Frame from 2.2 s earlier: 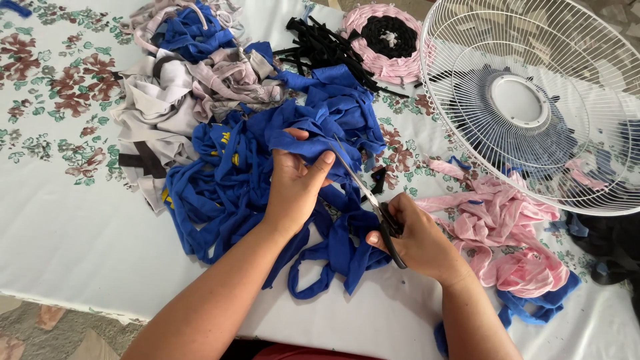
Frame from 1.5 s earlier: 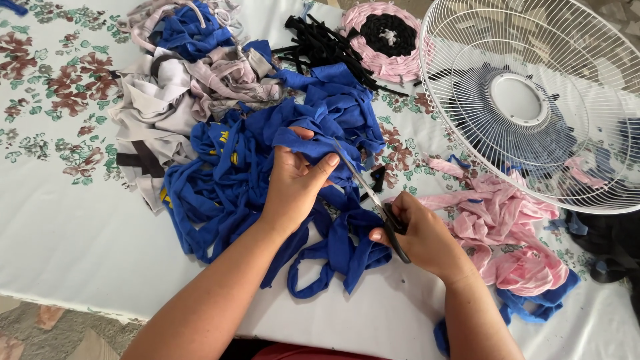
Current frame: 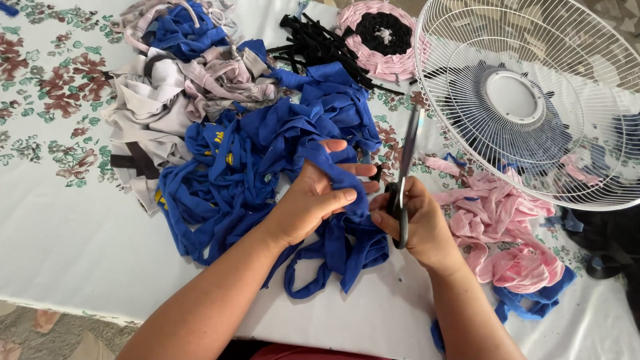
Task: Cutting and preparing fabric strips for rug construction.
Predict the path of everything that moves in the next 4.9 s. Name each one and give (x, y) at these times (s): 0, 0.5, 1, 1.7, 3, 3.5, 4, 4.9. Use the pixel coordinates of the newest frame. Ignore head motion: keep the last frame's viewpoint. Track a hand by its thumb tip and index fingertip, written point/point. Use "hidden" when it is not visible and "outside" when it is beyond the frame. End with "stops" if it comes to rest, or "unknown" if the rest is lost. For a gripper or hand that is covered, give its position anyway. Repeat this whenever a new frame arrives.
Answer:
black-handled scissors: (403, 180) (391, 180) (428, 182) (403, 177) (455, 164) (510, 171) (504, 175) (533, 171)
long blue fabric strip: (342, 178) (338, 197) (347, 174) (336, 172) (343, 173) (366, 196) (353, 160) (353, 155)
left hand: (350, 192)/(342, 145) (317, 158)/(322, 170) (361, 187)/(338, 136) (336, 168)/(334, 129) (259, 129)/(291, 148) (357, 225)/(365, 177) (312, 145)/(271, 103) (292, 136)/(296, 116)
right hand: (373, 221)/(392, 196) (353, 228)/(370, 198) (384, 202)/(419, 188) (377, 218)/(396, 199) (395, 198)/(412, 188) (440, 181)/(471, 174) (448, 184)/(493, 183) (478, 171)/(507, 178)

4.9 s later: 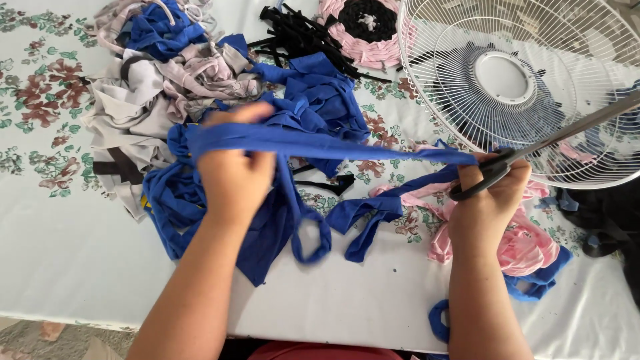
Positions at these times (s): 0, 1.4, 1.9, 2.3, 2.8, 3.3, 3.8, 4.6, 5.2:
black-handled scissors: (520, 154) (427, 163) (436, 164) (427, 161) (420, 152) (443, 163) (428, 160) (447, 166) (447, 166)
long blue fabric strip: (335, 148) (380, 199) (399, 183) (312, 218) (338, 248) (368, 246) (442, 204) (398, 189) (418, 277)
bunch of blue fabric scraps: (318, 98) (318, 98) (318, 98) (318, 98) (318, 98) (318, 98) (318, 98) (318, 98) (372, 182)
left hand: (271, 133)/(273, 112) (382, 214)/(386, 194) (355, 159)/(353, 152) (283, 213)/(279, 204) (389, 278)/(375, 265) (407, 253)/(422, 231) (394, 190)/(407, 183) (266, 163)/(268, 175) (340, 216)/(355, 145)
right hand: (465, 157)/(494, 162) (378, 207)/(398, 180) (377, 210)/(391, 192) (389, 189)/(409, 174) (411, 178)/(432, 162) (447, 188)/(460, 164) (414, 184)/(416, 150) (498, 150)/(484, 146) (373, 198)/(374, 178)

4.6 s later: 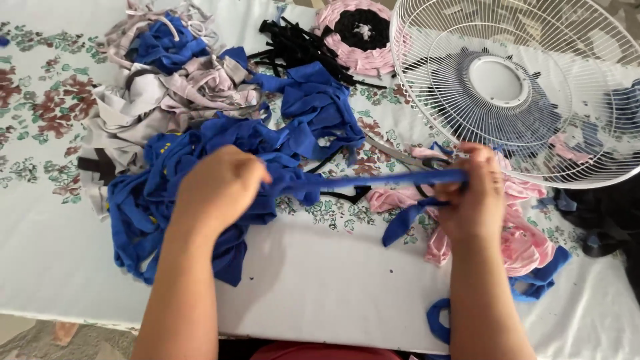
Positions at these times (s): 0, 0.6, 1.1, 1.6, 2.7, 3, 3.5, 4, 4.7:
long blue fabric strip: (365, 181) (382, 260) (382, 260) (388, 223) (415, 190) (380, 191) (364, 153) (369, 201) (387, 183)
bunch of blue fabric scraps: (316, 106) (367, 184) (371, 176) (359, 119) (349, 104) stops
left hand: (260, 165)/(263, 176) (333, 216)/(344, 146) (343, 210)/(347, 198) (352, 125)/(354, 95) (408, 232)/(401, 155) (358, 192)/(357, 192) (288, 123)/(279, 123) (379, 232)/(382, 170) (372, 202)/(372, 187)
right hand: (485, 149)/(471, 145) (364, 198)/(365, 178) (373, 229)/(366, 159) (447, 174)/(475, 140) (401, 185)/(398, 166) (389, 205)/(382, 175) (461, 151)/(447, 163) (374, 217)/(371, 193) (401, 182)/(399, 167)

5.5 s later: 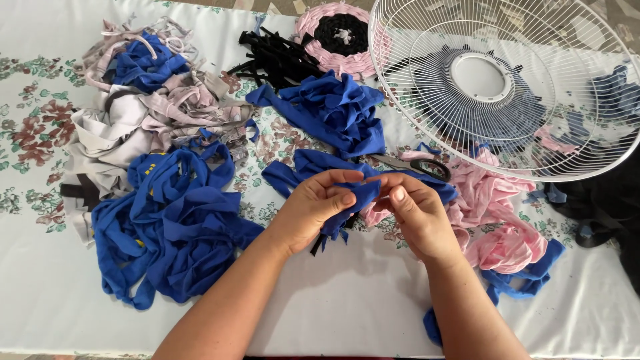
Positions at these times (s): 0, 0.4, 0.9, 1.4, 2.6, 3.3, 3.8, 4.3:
long blue fabric strip: (362, 194) (368, 196) (348, 174) (356, 147) (360, 194) (342, 166) (345, 184) (335, 168)
left hand: (357, 198)/(359, 177) (368, 209)/(364, 197) (337, 171)/(333, 169) (286, 148)/(293, 149) (374, 205)/(351, 178) (359, 190)/(348, 181) (324, 180)/(347, 178) (353, 191)/(352, 185)
right hand: (391, 185)/(370, 180) (387, 187)/(379, 184) (383, 176)/(382, 171) (419, 158)/(407, 163) (418, 179)/(390, 140) (352, 203)/(355, 185) (362, 193)/(370, 195) (378, 178)/(377, 164)

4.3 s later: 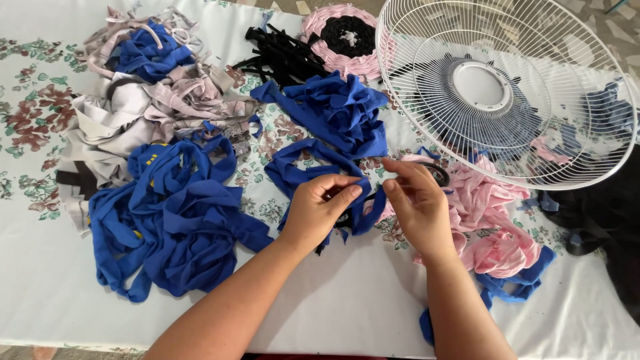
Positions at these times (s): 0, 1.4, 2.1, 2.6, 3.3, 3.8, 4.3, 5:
black-handled scissors: (412, 170) (409, 171) (392, 169) (433, 148) (401, 171) (377, 191) (368, 203) (366, 202)
long blue fabric strip: (342, 168) (345, 170) (338, 166) (334, 168) (333, 161) stops
bunch of blue fabric scraps: (336, 111) (336, 111) (332, 103) (378, 125) (368, 120) stops
left hand: (359, 191)/(358, 186) (351, 186)/(352, 183) (342, 191)/(348, 190) (332, 179)/(340, 172) (337, 185)/(342, 174) (336, 184)/(337, 182) (338, 187)/(336, 187) (336, 190)/(337, 188)
right hand: (385, 179)/(385, 166) (425, 187)/(426, 174) (395, 196)/(414, 175) (454, 161)/(404, 169) (395, 185)/(396, 205) (374, 241)/(387, 210) (372, 248)/(386, 231) (372, 245)/(386, 225)

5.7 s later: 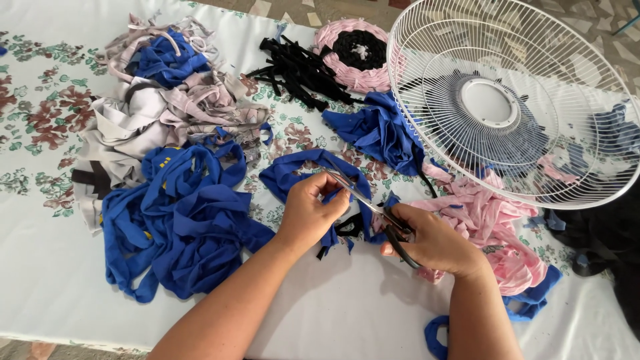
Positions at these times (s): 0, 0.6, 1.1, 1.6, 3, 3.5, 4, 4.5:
black-handled scissors: (377, 210) (375, 210) (374, 209) (419, 174) (449, 169) (431, 174) (439, 167) (433, 173)
long blue fabric strip: (340, 170) (341, 169) (339, 169) (348, 175) (360, 189) stops
left hand: (347, 195)/(347, 194) (346, 194)/(345, 194) (345, 195)/(345, 193) (343, 197)/(354, 170) (372, 210)/(376, 210) (371, 212)/(376, 207) (369, 206)/(369, 191) (379, 221)/(373, 200)
right hand: (380, 256)/(395, 237) (378, 251)/(396, 238) (375, 250)/(397, 239) (408, 205)/(424, 195) (390, 203)/(404, 193) (380, 218)/(394, 202) (381, 207)/(396, 195) (376, 213)/(391, 200)

